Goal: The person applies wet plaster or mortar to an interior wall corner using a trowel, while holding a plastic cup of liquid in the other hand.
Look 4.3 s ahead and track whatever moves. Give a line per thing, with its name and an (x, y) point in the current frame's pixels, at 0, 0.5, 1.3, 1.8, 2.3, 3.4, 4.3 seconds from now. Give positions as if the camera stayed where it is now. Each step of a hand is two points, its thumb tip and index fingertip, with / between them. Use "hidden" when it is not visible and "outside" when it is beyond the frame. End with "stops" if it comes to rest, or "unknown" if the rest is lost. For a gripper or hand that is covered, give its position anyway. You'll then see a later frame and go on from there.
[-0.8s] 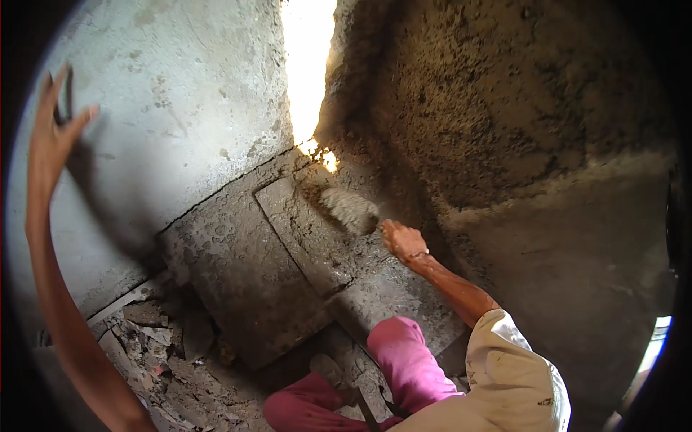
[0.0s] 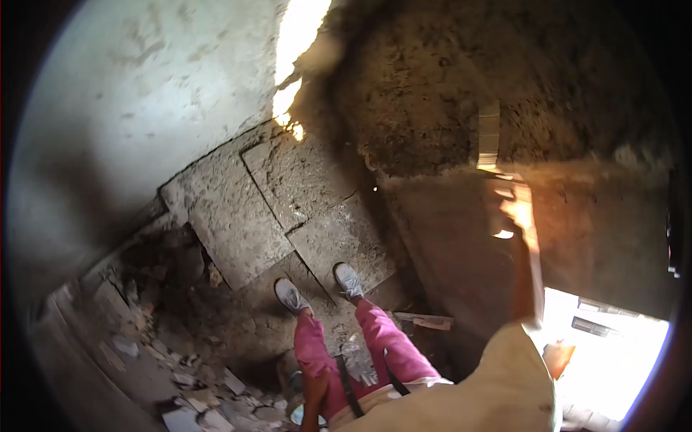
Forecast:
metal masonry trowel: (489, 151) (377, 214) (316, 191) (283, 275) (436, 187) (315, 191) (508, 165)
left hand: (331, 369)/(308, 357) (322, 345)/(297, 342) (319, 348)/(311, 347) (312, 343)/(303, 341) (317, 343)/(308, 342) (320, 346)/(316, 346) (314, 335)/(308, 336)
right hand: (492, 212)/(491, 200) (389, 235)/(394, 226) (337, 211)/(335, 201) (320, 280)/(310, 271) (452, 227)/(451, 219) (344, 208)/(342, 199) (475, 227)/(480, 216)

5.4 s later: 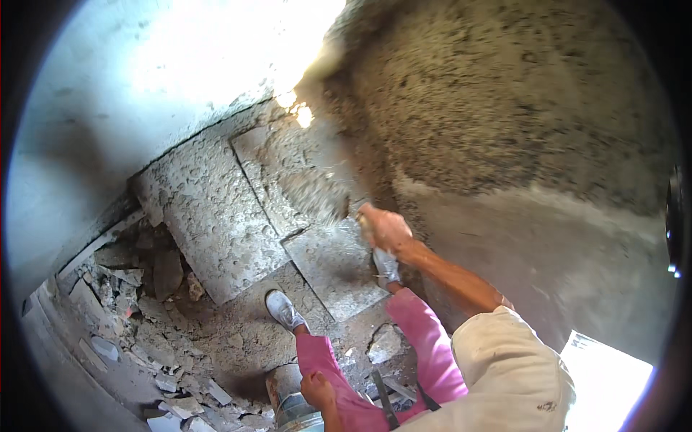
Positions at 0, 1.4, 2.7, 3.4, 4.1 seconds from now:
metal masonry trowel: (328, 202) (406, 201) outside (401, 194) (322, 154)
left hand: (321, 375)/(316, 374) (336, 380)/(320, 374) (363, 405)/(350, 389) (346, 395)/(322, 382) (347, 377)/(323, 370)
right hand: (364, 228)/(364, 217) (408, 225)/(415, 218) outside/(382, 428) (410, 234)/(417, 224) (338, 177)/(341, 171)

